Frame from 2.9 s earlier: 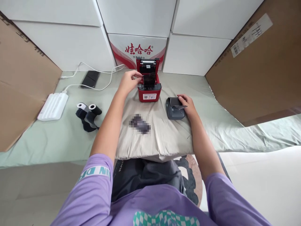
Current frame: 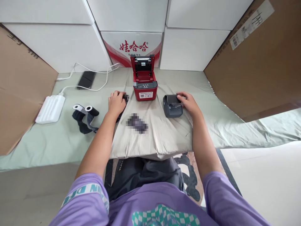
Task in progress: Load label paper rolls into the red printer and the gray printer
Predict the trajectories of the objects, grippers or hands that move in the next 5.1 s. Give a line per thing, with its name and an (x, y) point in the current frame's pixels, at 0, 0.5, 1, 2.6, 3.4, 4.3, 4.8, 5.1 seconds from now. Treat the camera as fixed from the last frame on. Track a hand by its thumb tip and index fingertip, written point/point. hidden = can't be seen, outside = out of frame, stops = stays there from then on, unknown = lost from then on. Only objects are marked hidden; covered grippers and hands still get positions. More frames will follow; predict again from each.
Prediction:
black roll with short printed tail: (137, 124) (137, 124) (139, 82) hidden (143, 85) (145, 79) stops
left hand: (123, 99)/(126, 94) (132, 103)/(131, 100) (141, 84)/(139, 77) unknown
right hand: (177, 96)/(175, 95) (177, 97)/(175, 95) (177, 96)/(175, 96) (175, 95)/(173, 96) (165, 59)/(162, 60) (151, 79)/(152, 72) (157, 81)/(157, 78) (176, 89)/(175, 89)

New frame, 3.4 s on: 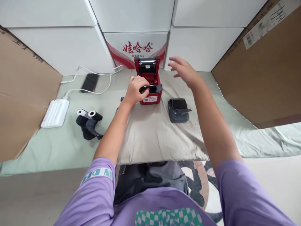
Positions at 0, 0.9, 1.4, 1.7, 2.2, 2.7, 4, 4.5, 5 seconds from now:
black roll with short printed tail: (147, 89) (149, 82) stops
left hand: (148, 89)/(149, 88) (138, 75)/(139, 73) (140, 80)/(139, 75) (158, 96)/(161, 93) (165, 116)/(167, 104) (164, 114)/(168, 105) (168, 110)/(167, 113) stops
right hand: (171, 62)/(168, 62) (155, 83)/(157, 74) (161, 85)/(162, 81) (182, 92)/(181, 93) (186, 91)/(182, 96) (188, 90)/(182, 96) (186, 90)/(180, 97) (184, 96)/(179, 97) (183, 98)/(183, 96)

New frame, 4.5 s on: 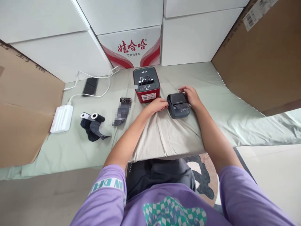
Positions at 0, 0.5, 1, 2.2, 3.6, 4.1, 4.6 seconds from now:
thin black roll with long printed tail: (126, 102) (126, 102) (126, 102) (126, 102) (106, 90) (176, 97) (175, 111)
white-ended roll with dark gray tail: (182, 107) (182, 107) (175, 101) (97, 88) (99, 105) stops
right hand: (183, 89)/(179, 91) (182, 91)/(182, 89) (177, 99)/(177, 97) (103, 91)/(96, 85) (123, 90)/(111, 83) (180, 98)/(174, 94) (182, 90)/(180, 84)

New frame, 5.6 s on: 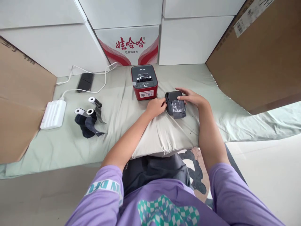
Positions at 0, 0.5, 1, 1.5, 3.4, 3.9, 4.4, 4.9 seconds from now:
black roll with short printed tail: (144, 77) (144, 77) (144, 77) (144, 77) hidden (120, 73) (61, 118) (63, 118)
left hand: (165, 103)/(164, 104) (115, 63)/(118, 69) (86, 101)/(85, 99) (131, 91)/(132, 76) unknown

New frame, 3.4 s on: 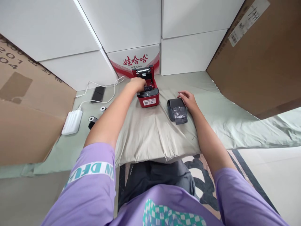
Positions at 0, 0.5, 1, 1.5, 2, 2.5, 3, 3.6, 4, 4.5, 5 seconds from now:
black roll with short printed tail: hidden (126, 87) (78, 125) (80, 125) (81, 125) stops
white roll with black tail: (93, 120) (93, 120) (93, 120) (90, 120) (102, 81) (146, 86) (146, 90) (147, 87) stops
right hand: (179, 94)/(177, 94) (178, 94)/(177, 94) (178, 94)/(178, 94) (178, 94)/(177, 94) (177, 94)/(177, 94) (177, 94)/(177, 94) (177, 94)/(177, 94) (177, 94)/(177, 94) (177, 94)/(176, 95) (178, 93)/(176, 95) (183, 90)/(176, 91)

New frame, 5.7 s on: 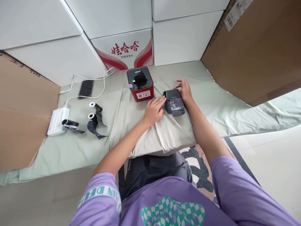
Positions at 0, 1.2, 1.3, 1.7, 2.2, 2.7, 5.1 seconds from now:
thin black roll with long printed tail: (176, 104) (174, 95) (174, 93) (125, 106) (113, 112) stops
white-ended roll with dark gray tail: (95, 107) (95, 107) (95, 107) (95, 107) (94, 107) (89, 80) (172, 96)
left hand: (160, 110)/(168, 99) (169, 94)/(173, 92) (169, 93)/(173, 91) (128, 108)/(129, 102) (101, 103)/(96, 95) (84, 85)/(81, 83) (168, 99)/(171, 98)

